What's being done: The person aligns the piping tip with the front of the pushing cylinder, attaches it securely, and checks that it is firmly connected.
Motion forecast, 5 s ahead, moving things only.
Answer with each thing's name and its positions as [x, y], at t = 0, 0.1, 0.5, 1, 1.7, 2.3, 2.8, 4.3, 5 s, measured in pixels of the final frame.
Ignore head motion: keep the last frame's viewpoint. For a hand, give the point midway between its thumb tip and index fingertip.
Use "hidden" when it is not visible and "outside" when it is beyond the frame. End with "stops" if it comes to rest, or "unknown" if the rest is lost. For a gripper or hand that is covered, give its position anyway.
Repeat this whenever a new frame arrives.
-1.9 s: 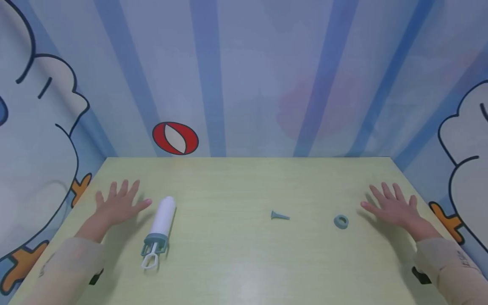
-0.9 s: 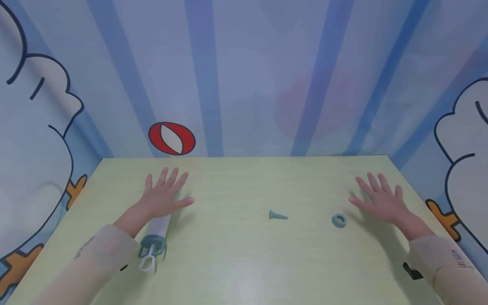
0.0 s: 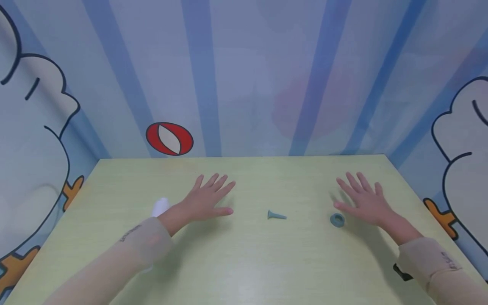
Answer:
teal coupler ring: [337, 219] [337, 219] [337, 219] [337, 219] [338, 219] [337, 219] [334, 217] [304, 206] [289, 209]
left hand: [234, 193] [239, 196] [254, 203] [267, 205] [271, 207] [270, 209] [268, 203] [269, 204] [272, 205]

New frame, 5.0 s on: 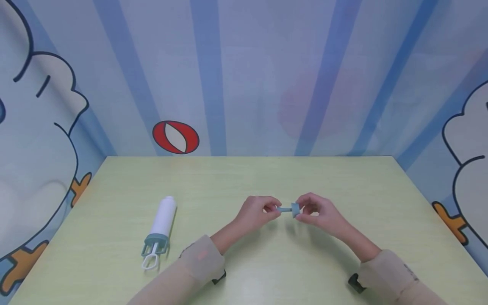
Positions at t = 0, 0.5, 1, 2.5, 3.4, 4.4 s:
teal coupler ring: [295, 209] [290, 210] [287, 210] [281, 213] [283, 207] [286, 207]
left hand: [278, 205] [280, 206] [280, 205] [271, 208] [220, 201] [177, 199]
right hand: [291, 206] [287, 206] [285, 206] [278, 209] [278, 205] [282, 205]

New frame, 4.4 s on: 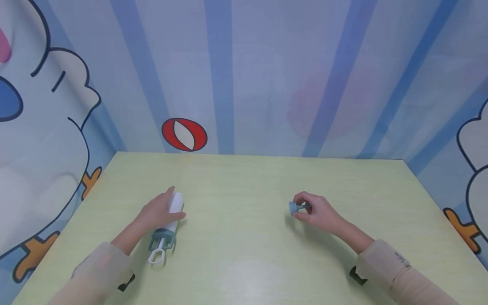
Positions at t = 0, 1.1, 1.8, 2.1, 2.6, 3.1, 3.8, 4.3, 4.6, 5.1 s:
white piping cylinder with teal collar and plunger: [169, 225] [187, 214] [215, 213] [223, 213] [234, 216] [240, 216] stops
narrow teal piping tip: [300, 207] [301, 200] [293, 200] [290, 201] [285, 204] [282, 206] [281, 209] [284, 210] stops
teal coupler ring: [293, 208] [293, 201] [286, 202] [282, 203] [276, 205] [273, 209] stops
left hand: [184, 196] [205, 195] [230, 201] [239, 204] [250, 207] [255, 209] stops
right hand: [288, 205] [288, 197] [281, 199] [278, 200] [273, 203] [270, 205] stops

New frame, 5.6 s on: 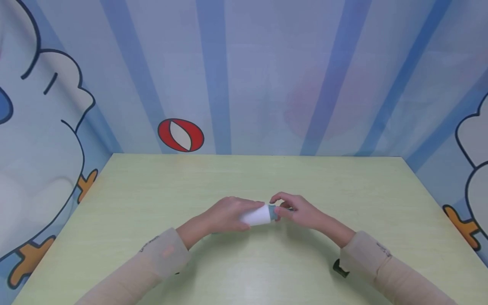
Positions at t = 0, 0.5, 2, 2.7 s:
white piping cylinder with teal collar and plunger: [237, 219] [237, 219] [239, 193] [238, 192]
narrow teal piping tip: [284, 210] [284, 213] [277, 194] [274, 193]
teal coupler ring: [273, 213] [274, 214] [269, 194] [267, 193]
left hand: [256, 212] [256, 212] [254, 192] [251, 190]
right hand: [269, 203] [269, 211] [265, 191] [263, 191]

